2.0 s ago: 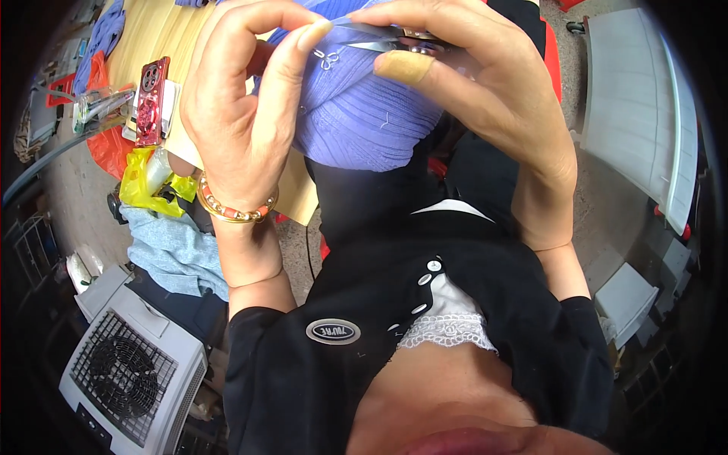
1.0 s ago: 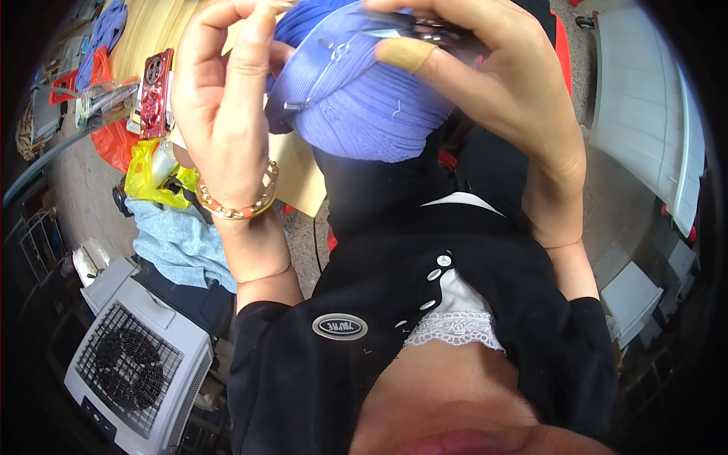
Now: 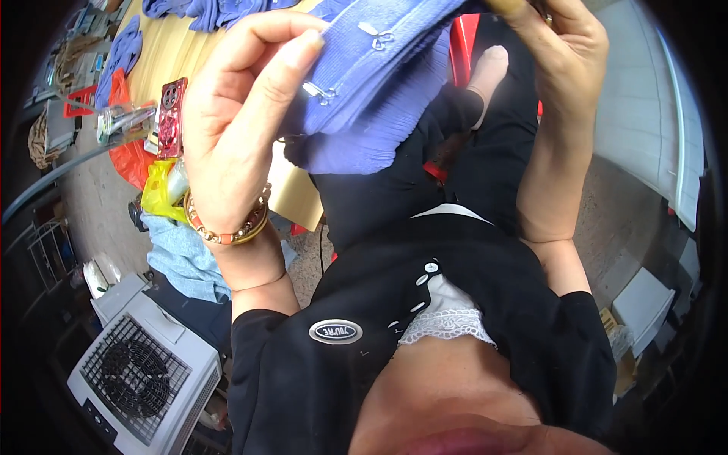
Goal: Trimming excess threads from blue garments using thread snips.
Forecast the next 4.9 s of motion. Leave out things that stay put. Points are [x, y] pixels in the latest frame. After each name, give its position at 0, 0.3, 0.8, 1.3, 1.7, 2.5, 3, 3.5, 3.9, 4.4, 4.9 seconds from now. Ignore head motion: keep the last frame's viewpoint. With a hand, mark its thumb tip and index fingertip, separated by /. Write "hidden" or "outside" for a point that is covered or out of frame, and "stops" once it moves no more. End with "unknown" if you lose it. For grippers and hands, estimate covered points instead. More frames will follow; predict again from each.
blue ribbed garment with metal hooks: [366, 82] [361, 85] [348, 97] [346, 101] [333, 106] [332, 115] [325, 113] [321, 96] [356, 67] [365, 81] [353, 95]
metal thread snips: [544, 11] [498, 18] [469, 27] [445, 31] [384, 75] [341, 84] [361, 69] [381, 41] [421, 25] [408, 38] [393, 46]
left hand: [305, 51]/[323, 23] [279, 59]/[294, 34] [292, 110]/[289, 80] [290, 101]/[287, 81] [283, 95]/[274, 90] [292, 94]/[274, 89] [227, 121]/[223, 102] [235, 107]/[237, 96] [280, 58]/[278, 44] [295, 73]/[276, 29] [313, 102]/[299, 63]
right hand: [525, 6]/outside [467, 11]/outside [467, 23]/[466, 12] [452, 40]/[458, 17] [359, 100]/[357, 38] [351, 94]/[335, 61] [355, 88]/[343, 44] [362, 63]/[349, 20] [400, 49]/outside [365, 68]/[350, 5] [366, 69]/[356, 33]

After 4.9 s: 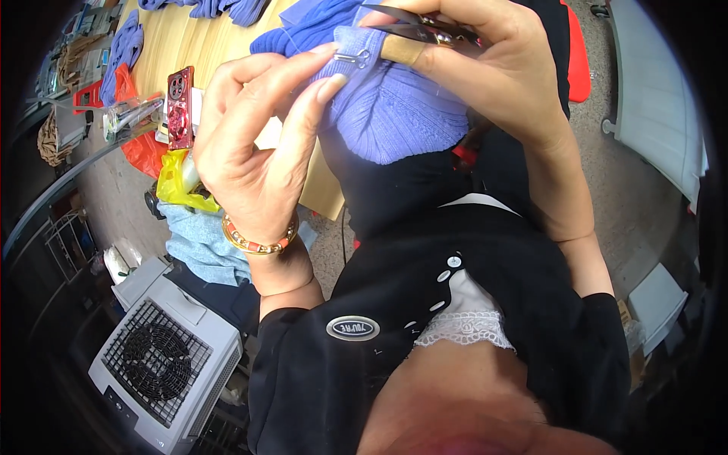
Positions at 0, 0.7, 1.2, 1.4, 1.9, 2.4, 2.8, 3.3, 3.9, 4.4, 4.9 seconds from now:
blue ribbed garment with metal hooks: [381, 85] [385, 86] [384, 88] [386, 88] [387, 89] [381, 91] [374, 100] [376, 99] [376, 102] [366, 99] [376, 94]
metal thread snips: [430, 28] [437, 33] [439, 33] [439, 33] [435, 37] [426, 58] [407, 77] [408, 67] [392, 77] [424, 65] [440, 41]
left hand: [334, 92]/[314, 47] [318, 67]/[311, 49] [326, 70]/[321, 44] [329, 67]/[327, 47] [324, 61]/[313, 53] [300, 64]/[294, 50] [314, 78]/[307, 72] [325, 87]/[315, 80] [321, 93]/[311, 77] [261, 94]/[261, 69] [303, 123]/[306, 111]
right hand: [397, 55]/[383, 11] [409, 57]/[392, 19] [408, 58]/[391, 20] [409, 57]/[392, 19] [406, 63]/[389, 22] [431, 99]/[403, 22] [419, 95]/[391, 33] [433, 82]/[412, 38] [433, 99]/[410, 41] [423, 96]/[406, 31] [388, 69]/[387, 20]

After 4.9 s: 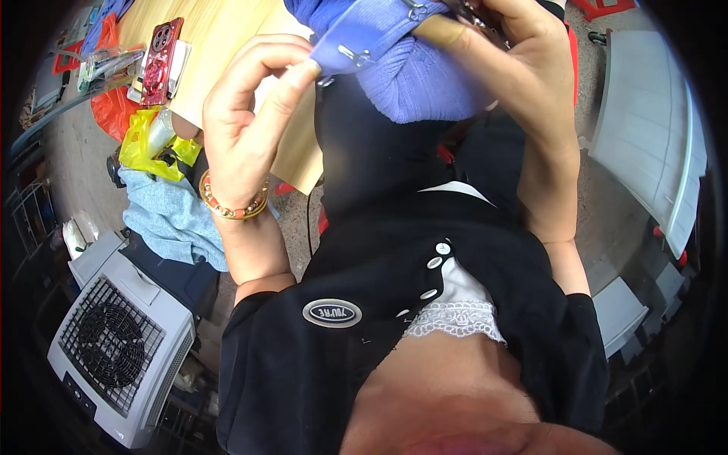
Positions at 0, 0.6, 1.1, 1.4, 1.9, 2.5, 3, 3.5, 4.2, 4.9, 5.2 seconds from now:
blue ribbed garment with metal hooks: [396, 55] [440, 37] [454, 41] [446, 37] [443, 38] [432, 44] [428, 50] [431, 45] [427, 27] stops
metal thread snips: [475, 18] [531, 30] [529, 28] [521, 23] [503, 19] [453, 21] [449, 25] [464, 22] [490, 26] stops
left hand: [306, 74]/[312, 63] [370, 34]/outside [398, 38]/[444, 10] [399, 27]/[413, 6] [367, 4]/outside unknown
right hand: [418, 32]/outside [483, 14]/[492, 4] [478, 11]/[484, 3] [471, 11]/[477, 0] [485, 42]/outside [465, 37]/outside [461, 40]/outside [471, 41]/[457, 3] [472, 48]/[465, 0] [468, 47]/outside [467, 47]/outside

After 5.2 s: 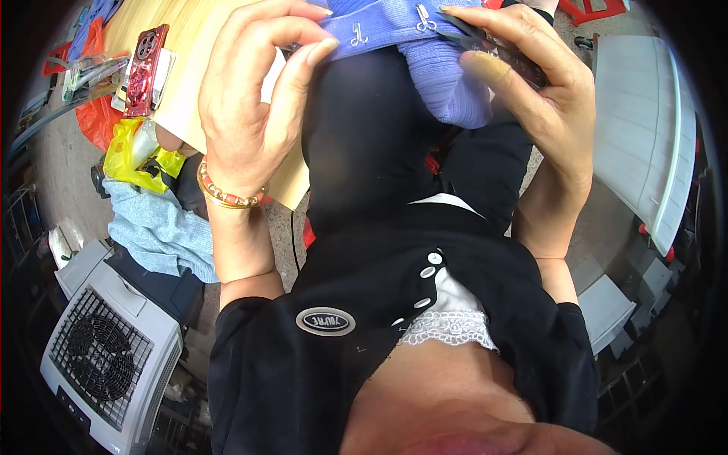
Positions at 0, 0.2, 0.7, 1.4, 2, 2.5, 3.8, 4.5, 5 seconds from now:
blue ribbed garment with metal hooks: [419, 45] [415, 46] [390, 25] [375, 30] [365, 27] [401, 34] [373, 34] [372, 48] [364, 45]
metal thread snips: [483, 41] [484, 43] [400, 66] [377, 62] [448, 43] [526, 52] [450, 58] [451, 58] [441, 63]
left hand: [317, 43]/[319, 31] [324, 49]/[326, 36] [325, 71]/[320, 60] [327, 77]/[322, 65] [276, 43]/[293, 20] [275, 40]/outside [362, 71]/[354, 52] [360, 88]/[336, 48] [349, 82]/[345, 72]
right hand: [462, 67]/[455, 11] [460, 72]/[456, 10] [420, 90]/[398, 29] [417, 82]/[395, 31] [445, 68]/[441, 14] [489, 50]/[491, 2] [438, 84]/[428, 25] [448, 91]/[442, 30] [444, 97]/[438, 34]

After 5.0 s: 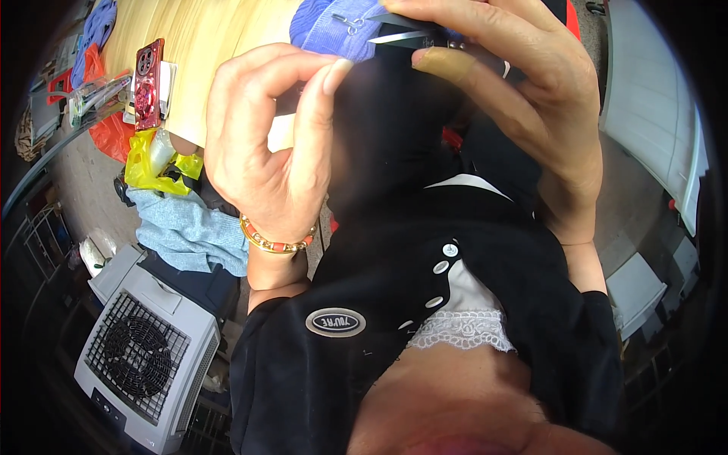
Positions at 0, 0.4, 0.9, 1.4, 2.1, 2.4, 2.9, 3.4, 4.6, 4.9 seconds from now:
blue ribbed garment with metal hooks: [339, 28] [338, 33] [344, 31] [338, 50] [332, 52] [326, 43] [341, 17] [341, 22] [341, 32] [348, 27]
metal thread snips: [427, 33] [416, 50] [405, 51] [438, 35] [438, 34] [439, 31] [429, 31] [409, 28] [438, 17] [465, 19]
left hand: [335, 69]/[325, 59] [353, 81]/[344, 69] [360, 83]/[346, 69] [255, 77]/[253, 61] [275, 92]/[269, 69] [276, 72]/[270, 53] [264, 19]/outside [272, 10]/outside [282, 7]/outside [291, 5]/outside
right hand: [436, 71]/[416, 2] [429, 71]/[407, 11] [441, 69]/[420, 19] [434, 61]/[413, 3] [424, 67]/outside [423, 69]/outside [441, 65]/outside [425, 50]/outside [411, 58]/outside [388, 53]/outside

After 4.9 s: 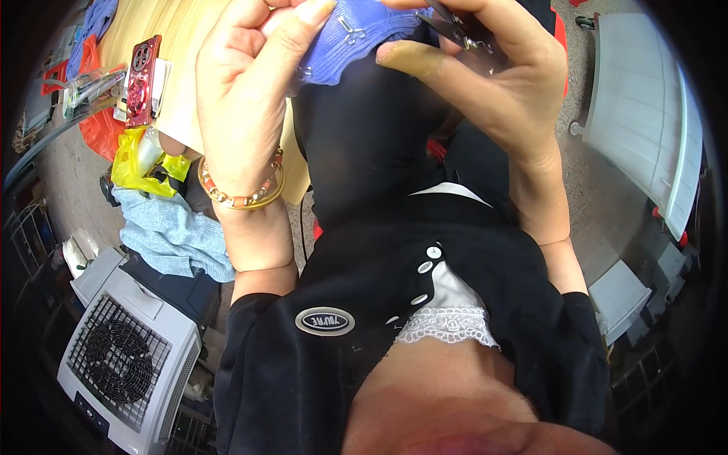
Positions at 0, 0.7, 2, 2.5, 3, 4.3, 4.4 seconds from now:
blue ribbed garment with metal hooks: [347, 34] [344, 38] [341, 33] [339, 37] [321, 45] [335, 38] [334, 38]
metal thread snips: [457, 32] [444, 35] [399, 48] [394, 44] [412, 28] [452, 26] [450, 23]
left hand: [295, 9]/outside [308, 9]/outside [291, 11]/outside [296, 12]/outside [239, 35]/[270, 21] [310, 88]/[292, 27] [333, 89]/[313, 30]
right hand: [384, 61]/outside [390, 46]/[394, 14] [402, 75]/[388, 4] [399, 66]/[382, 9] [404, 52]/[394, 5] [446, 49]/[443, 8] [439, 43]/[431, 13]

